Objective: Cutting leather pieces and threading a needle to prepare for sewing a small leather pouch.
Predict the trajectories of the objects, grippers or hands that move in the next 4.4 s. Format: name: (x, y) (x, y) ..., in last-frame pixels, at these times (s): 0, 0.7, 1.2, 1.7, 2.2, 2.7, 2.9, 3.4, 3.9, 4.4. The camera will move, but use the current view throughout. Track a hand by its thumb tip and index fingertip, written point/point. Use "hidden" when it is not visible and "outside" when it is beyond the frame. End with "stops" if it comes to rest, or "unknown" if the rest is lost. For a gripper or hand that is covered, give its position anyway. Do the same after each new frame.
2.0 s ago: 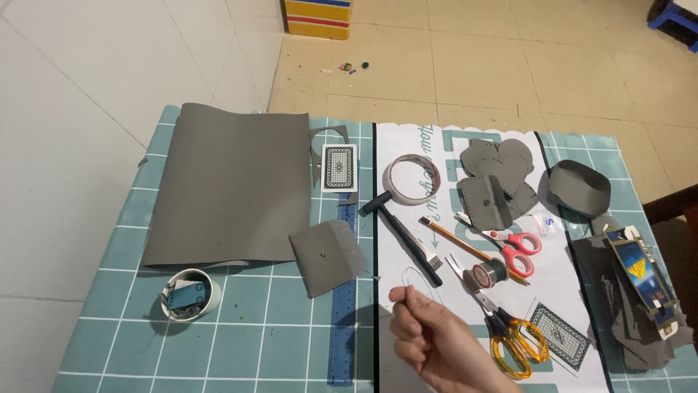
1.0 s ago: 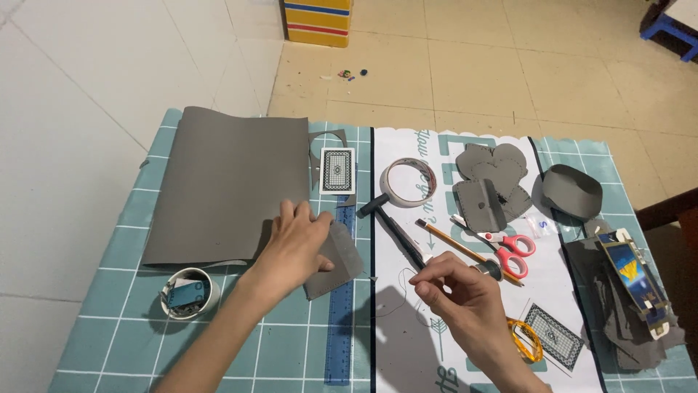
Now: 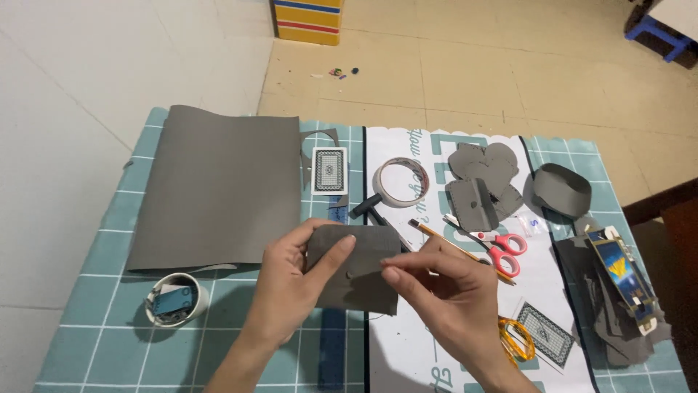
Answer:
small gray leather pouch: (354, 270) (367, 268) (367, 269) (366, 271) (369, 266) (369, 251) (358, 248) (370, 237) (368, 228) (324, 201)
sewing needle with thread: (381, 265) (374, 254) (375, 255) (374, 256) (376, 256) (390, 279) (379, 271) (397, 273) (399, 253) (450, 272)
left hand: (349, 241)/(350, 240) (367, 254)/(360, 245) (367, 256)/(361, 247) (365, 257)/(358, 251) (371, 263)/(367, 252) (369, 268)/(371, 259) (353, 265)/(372, 263) (385, 280)/(391, 282) (378, 250)/(385, 247) (335, 224)/(339, 220)
right hand: (387, 271)/(386, 261) (380, 262)/(381, 256) (380, 262)/(379, 258) (381, 263)/(380, 259) (382, 263)/(383, 263) (406, 250)/(401, 235) (386, 269)/(385, 264) (404, 243)/(404, 241) (429, 244)/(425, 248) (498, 248)/(496, 256)

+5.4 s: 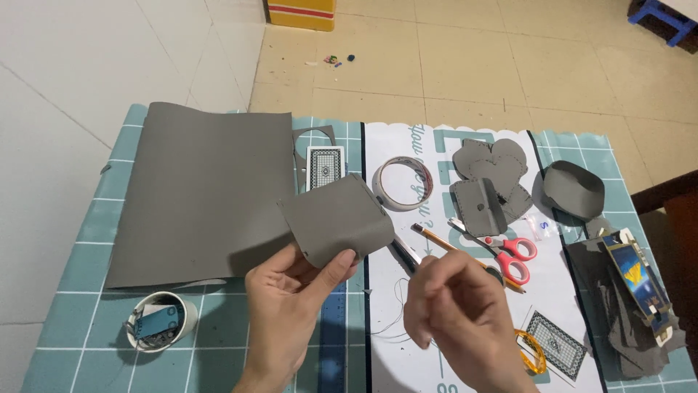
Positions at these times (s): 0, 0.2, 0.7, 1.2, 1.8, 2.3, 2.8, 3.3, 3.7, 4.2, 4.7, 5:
small gray leather pouch: (336, 222) (338, 223) (350, 239) (358, 235) (368, 237) (370, 237) (371, 236) (372, 232) (363, 243) (367, 246) (361, 235) (368, 248)
sewing needle with thread: (412, 286) (404, 294) (358, 303) (404, 276) (384, 270) (382, 268) (383, 268) (384, 267) (381, 269) (391, 288) (395, 282) (395, 277)
left hand: (349, 257)/(342, 231) (353, 259)/(348, 240) (355, 261)/(345, 235) (356, 259)/(352, 235) (362, 263)/(368, 247) (363, 264)/(371, 249) (364, 265)/(370, 249) (367, 268)/(375, 257) (375, 279)/(372, 270) (365, 266)/(368, 257) (348, 255)/(354, 238) (367, 267)/(370, 246)
right hand: (431, 286)/(424, 290) (416, 285)/(416, 291) (360, 300)/(356, 308) (417, 277)/(409, 275) (392, 278)/(393, 268) (390, 279)/(389, 270) (391, 281)/(388, 268) (394, 276)/(391, 266) (390, 280)/(391, 268) (424, 283)/(424, 255) (422, 257)/(426, 256) (393, 270)/(382, 262)

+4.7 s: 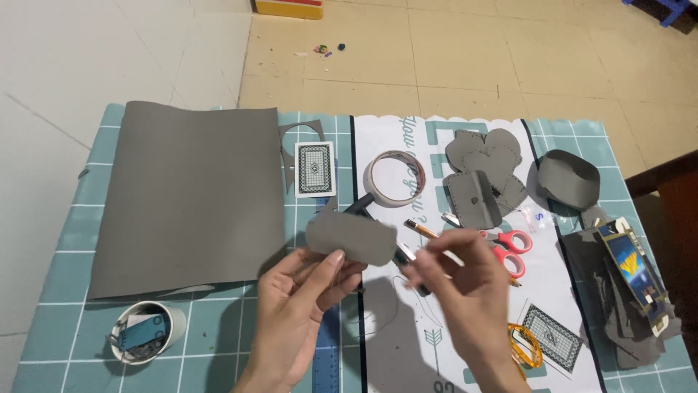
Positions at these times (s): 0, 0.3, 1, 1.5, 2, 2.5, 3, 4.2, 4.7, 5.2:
small gray leather pouch: (350, 237) (358, 250) (381, 260) (380, 259) (376, 273) (374, 300) (368, 299) (366, 285) (371, 282) (372, 280)
sewing needle with thread: (386, 284) (386, 279) (388, 293) (390, 293) (384, 268) (379, 270) (374, 272) (373, 284) (377, 282) (379, 285)
left hand: (337, 258)/(343, 240) (356, 270)/(360, 248) (374, 291)/(383, 273) (374, 292)/(384, 273) (365, 278)/(375, 287) (369, 285)/(365, 272) (368, 286)/(370, 276) (367, 287)/(361, 276) (378, 298)/(370, 279) (374, 288)/(367, 276)
right hand: (414, 258)/(418, 256) (384, 272)/(373, 263) (388, 288)/(386, 296) (395, 288)/(379, 287) (406, 272)/(423, 255) (409, 269)/(402, 263) (384, 280)/(384, 274) (382, 284)/(389, 281) (383, 284)/(386, 281) (384, 291)/(385, 291)

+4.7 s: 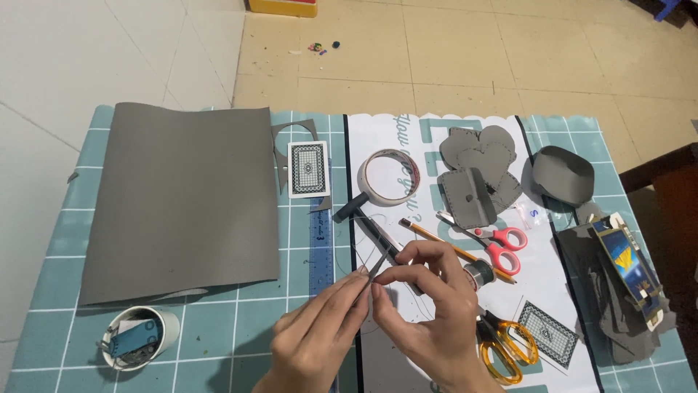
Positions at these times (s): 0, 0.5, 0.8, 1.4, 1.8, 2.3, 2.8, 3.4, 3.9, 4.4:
sewing needle with thread: (371, 279) (373, 283) (370, 281) (369, 284) (384, 274) (382, 277) (380, 279) (369, 284) (365, 276) (367, 282)
left hand: (372, 295)/(364, 277) (368, 286)/(360, 274) (371, 290)/(364, 275) (369, 291)/(364, 273) (365, 286)/(363, 272) (361, 282)/(360, 268) (369, 298)/(373, 276) (358, 283)/(353, 261) stops
right hand: (377, 282)/(380, 279) (379, 289)/(379, 288) (377, 284)/(376, 283) (378, 286)/(380, 286) (394, 273)/(399, 264) (385, 278)/(391, 269) (384, 281)/(383, 277) (375, 291)/(374, 287) (371, 283)/(367, 277) (370, 290)/(371, 305)

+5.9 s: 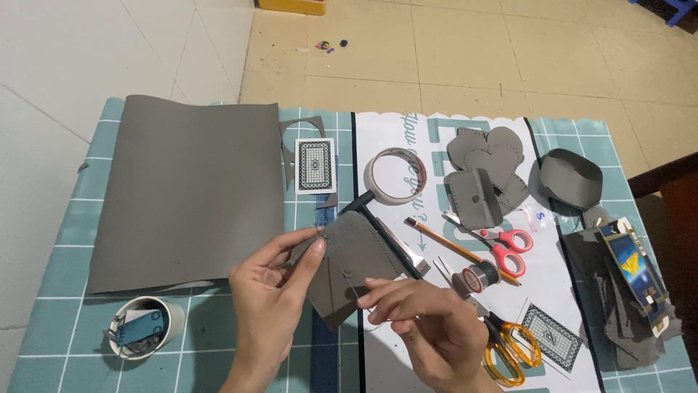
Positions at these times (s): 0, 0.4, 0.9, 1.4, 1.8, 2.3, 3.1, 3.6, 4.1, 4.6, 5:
small gray leather pouch: (348, 269) (349, 268) (352, 265) (349, 275) (362, 288) (376, 295) stops
sewing needle with thread: (356, 294) (372, 296) (396, 257) (411, 234) (410, 223) (415, 223) (408, 226) stops
left hand: (321, 245)/(321, 228) (322, 245)/(323, 227) (330, 259)/(335, 241) (334, 261)/(336, 247) (358, 293)/(352, 270) (363, 307)/(368, 291) (379, 336)/(373, 301) (379, 332)/(379, 304) (372, 333)/(382, 302) (376, 328)/(374, 295) (376, 325)/(368, 297)
right hand: (401, 315)/(392, 315) (413, 303)/(404, 300) (416, 251)/(411, 252) (416, 233)/(412, 243) (418, 222)/(412, 229) (421, 223)/(416, 229) (412, 229)/(404, 230) stops

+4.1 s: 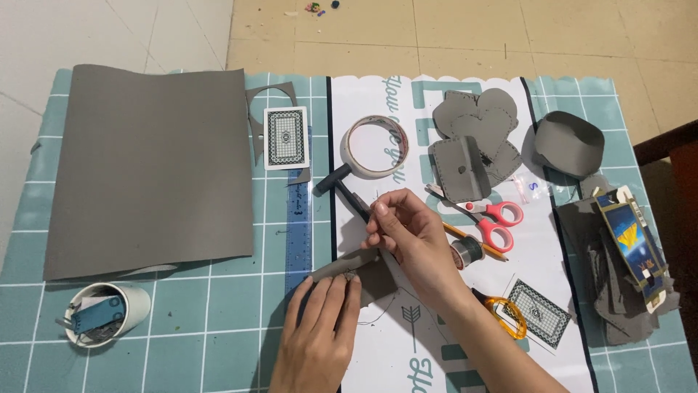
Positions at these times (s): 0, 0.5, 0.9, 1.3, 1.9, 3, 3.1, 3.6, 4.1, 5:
small gray leather pouch: (351, 281) (351, 280) (350, 279) (352, 281) (350, 282) (358, 295) (357, 294) (344, 282) (338, 286) (308, 241)
sewing needle with thread: (377, 200) (377, 200) (377, 201) (383, 196) (409, 270) (381, 259) (379, 263) (417, 270) (379, 273) (392, 200)
left hand: (348, 314)/(357, 284) (352, 310)/(349, 276) (351, 308)/(341, 279) (351, 307)/(344, 263) (335, 284)/(339, 259) (346, 280)/(354, 271) (345, 277)/(353, 267) (326, 251)/(328, 246) (317, 254)/(314, 266) (282, 224)/(284, 232)
right hand: (380, 207)/(373, 211) (379, 207)/(372, 211) (382, 206)/(374, 208) (387, 203)/(380, 206) (418, 270)/(414, 272) (386, 266)/(380, 264) (383, 270)/(378, 270) (422, 274)/(416, 270) (384, 276)/(376, 273) (406, 196)/(399, 195)

